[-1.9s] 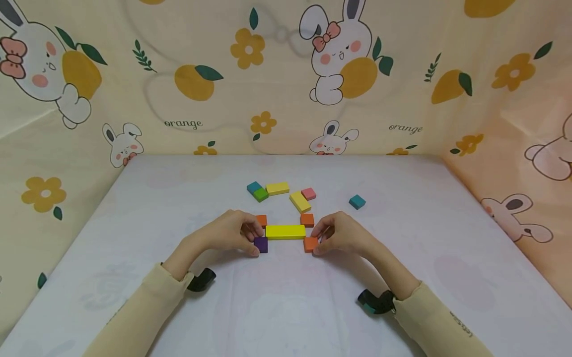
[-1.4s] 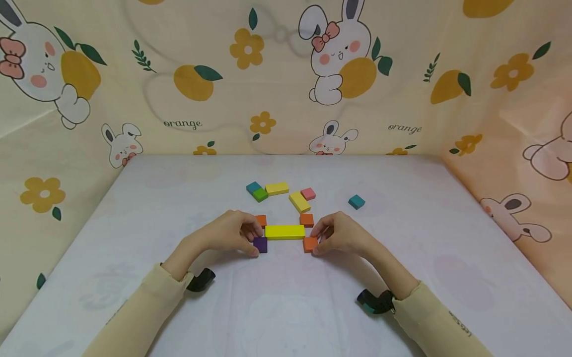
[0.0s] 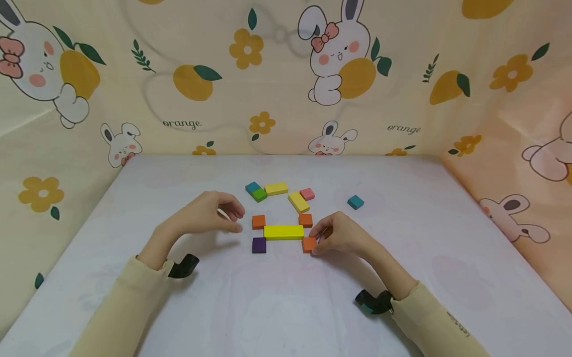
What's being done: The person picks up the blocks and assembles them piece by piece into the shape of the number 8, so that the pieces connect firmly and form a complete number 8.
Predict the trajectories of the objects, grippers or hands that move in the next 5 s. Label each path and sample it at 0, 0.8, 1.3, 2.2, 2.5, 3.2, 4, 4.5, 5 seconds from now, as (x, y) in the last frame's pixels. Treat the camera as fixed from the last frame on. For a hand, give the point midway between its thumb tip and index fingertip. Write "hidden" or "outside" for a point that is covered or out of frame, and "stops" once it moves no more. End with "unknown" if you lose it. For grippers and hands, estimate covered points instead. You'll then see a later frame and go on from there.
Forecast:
teal square block: (252, 187) (252, 187) (253, 188) (252, 191) (250, 192) (255, 210) (266, 248) (267, 257) (263, 264)
left hand: (249, 223) (257, 187) (259, 189) (257, 191) (255, 191) (260, 212) (271, 248) (272, 259) (270, 265)

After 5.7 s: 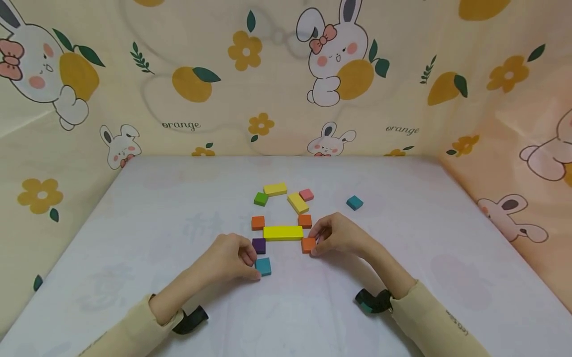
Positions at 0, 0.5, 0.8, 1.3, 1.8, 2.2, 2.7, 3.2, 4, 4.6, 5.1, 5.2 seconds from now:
left hand: (263, 270) (262, 268) (263, 268) (262, 266) (261, 266) (264, 267) (267, 268) (267, 266) (262, 245) stops

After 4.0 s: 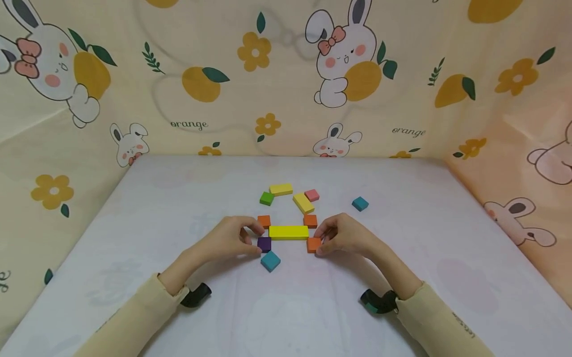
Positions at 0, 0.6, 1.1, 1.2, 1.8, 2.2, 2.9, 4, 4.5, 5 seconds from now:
right hand: (322, 245) (322, 244) (321, 244) (322, 244) (333, 236) (356, 210) (366, 195) (363, 203) stops

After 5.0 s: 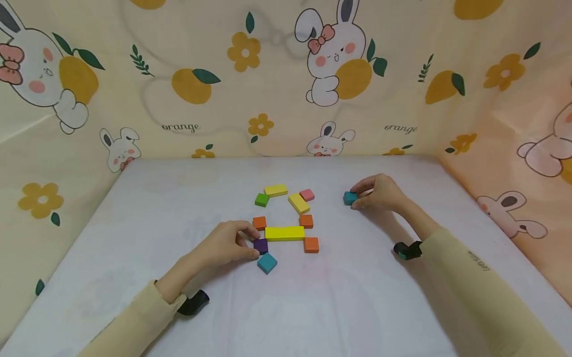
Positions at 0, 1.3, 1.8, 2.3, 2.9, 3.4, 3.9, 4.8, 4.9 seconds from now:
teal square block: (350, 198) (320, 257) (311, 267) (309, 264) (309, 262) stops
right hand: (357, 200) (325, 259) (322, 266) (319, 266) (319, 264) stops

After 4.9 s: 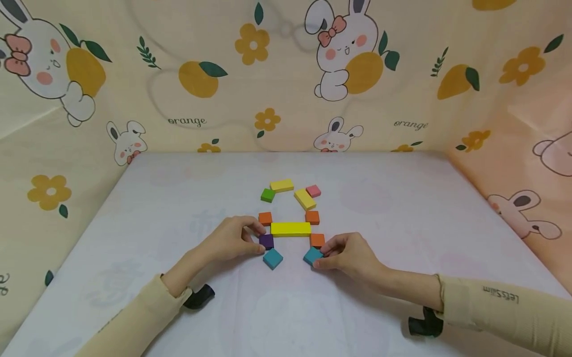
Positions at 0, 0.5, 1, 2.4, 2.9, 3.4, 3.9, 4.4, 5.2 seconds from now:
right hand: (323, 258) (324, 258) (324, 258) (314, 197) stops

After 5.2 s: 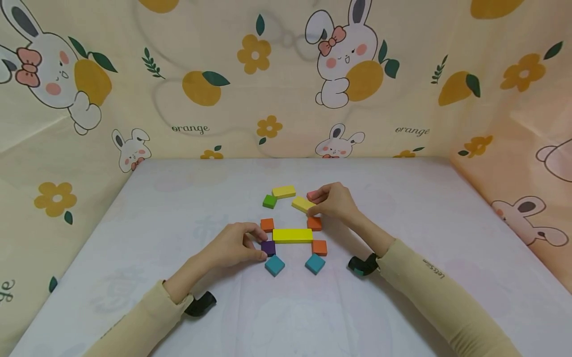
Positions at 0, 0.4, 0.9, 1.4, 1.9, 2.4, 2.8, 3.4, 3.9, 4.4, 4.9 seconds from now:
pale yellow rectangular block: (304, 205) (304, 206) (308, 200) (299, 247) (298, 269) (296, 271) stops
right hand: (314, 207) (314, 206) (318, 202) (312, 248) (309, 268) (307, 271) stops

